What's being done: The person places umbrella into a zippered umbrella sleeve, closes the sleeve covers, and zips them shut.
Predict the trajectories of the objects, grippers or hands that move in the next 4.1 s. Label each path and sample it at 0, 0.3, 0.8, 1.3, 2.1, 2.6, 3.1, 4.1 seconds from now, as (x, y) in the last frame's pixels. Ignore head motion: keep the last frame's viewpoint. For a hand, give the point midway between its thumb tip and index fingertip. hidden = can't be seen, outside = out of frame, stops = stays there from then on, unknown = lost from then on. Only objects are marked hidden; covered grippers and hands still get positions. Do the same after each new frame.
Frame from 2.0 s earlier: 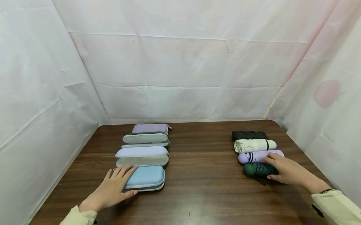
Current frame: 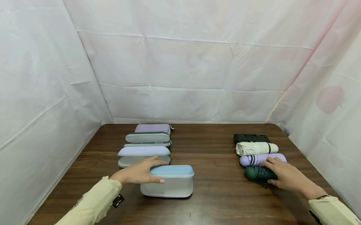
light blue zippered case: (168, 182) (184, 179) (197, 173) (200, 172) stops
dark green folded umbrella: (265, 174) (265, 174) (265, 174) (267, 177) (257, 171) (239, 168) (223, 171) (202, 176)
left hand: (165, 173) (181, 167) (197, 161) (201, 160) stops
right hand: (264, 176) (264, 176) (268, 177) (270, 177) (259, 171) (240, 169) (224, 171) (203, 174)

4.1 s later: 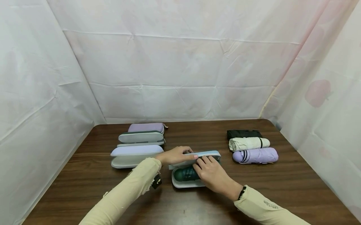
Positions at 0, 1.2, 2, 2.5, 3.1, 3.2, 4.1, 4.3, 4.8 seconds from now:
light blue zippered case: (195, 169) (197, 170) (198, 174) stops
left hand: (195, 157) (196, 161) (194, 176) (191, 180) (195, 184) unknown
right hand: (197, 171) (212, 156) (212, 173) (212, 178) (209, 168) (206, 163) (187, 167) (191, 167) (206, 165)

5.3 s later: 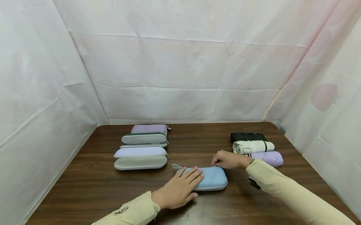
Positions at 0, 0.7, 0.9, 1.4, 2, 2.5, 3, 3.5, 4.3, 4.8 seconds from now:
light blue zippered case: (204, 179) (203, 177) (203, 178) (203, 178) (201, 184) (201, 184) (202, 184) (205, 186) (207, 188) (207, 184)
left hand: (200, 187) (199, 181) (199, 181) (200, 181) (198, 180) (203, 181) (203, 179) (203, 183) (197, 180) (197, 180)
right hand: (212, 169) (223, 171) (225, 174) (229, 184) (214, 165) (209, 164) (213, 168) (213, 175) (206, 174) (214, 177)

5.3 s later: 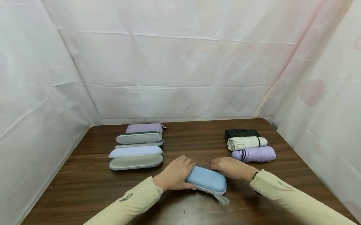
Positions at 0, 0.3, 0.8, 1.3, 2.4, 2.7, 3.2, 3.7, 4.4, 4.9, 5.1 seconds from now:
light blue zippered case: (202, 179) (202, 180) (200, 180) (199, 179) (197, 179) (197, 179) (196, 179) (196, 179) (194, 179) (195, 177) (196, 170)
left hand: (197, 178) (203, 181) (199, 180) (198, 180) (189, 181) (189, 181) (189, 181) (189, 181) (174, 181) (175, 178) (177, 169)
right hand: (214, 174) (211, 173) (217, 174) (223, 181) (227, 188) (228, 192) (228, 197) (224, 199) (216, 178) (214, 177) (215, 169)

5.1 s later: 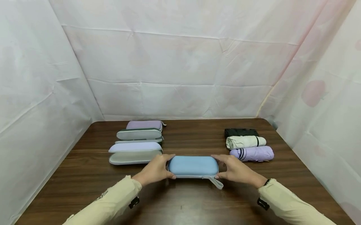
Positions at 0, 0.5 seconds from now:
light blue zippered case: (193, 167) (193, 129)
left hand: (174, 166) (176, 130)
right hand: (212, 167) (213, 132)

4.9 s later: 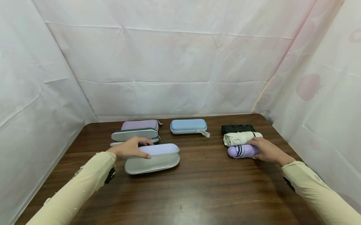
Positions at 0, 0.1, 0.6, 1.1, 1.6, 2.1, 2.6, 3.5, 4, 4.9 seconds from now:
pale lavender zippered case: (152, 159) (158, 159) (181, 158) (188, 156) (187, 156) (189, 157) (192, 157) (195, 158) stops
purple folded umbrella with black stripes: (249, 151) (249, 151) (250, 151) (250, 152) (245, 154) (229, 152) (216, 153) (196, 163) stops
left hand: (150, 153) (156, 152) (180, 150) (187, 149) (187, 148) (189, 148) (192, 147) (196, 149) (197, 149) (198, 154)
right hand: (251, 153) (251, 153) (250, 153) (249, 152) (246, 155) (231, 152) (219, 152) (199, 161) (197, 163) (203, 151)

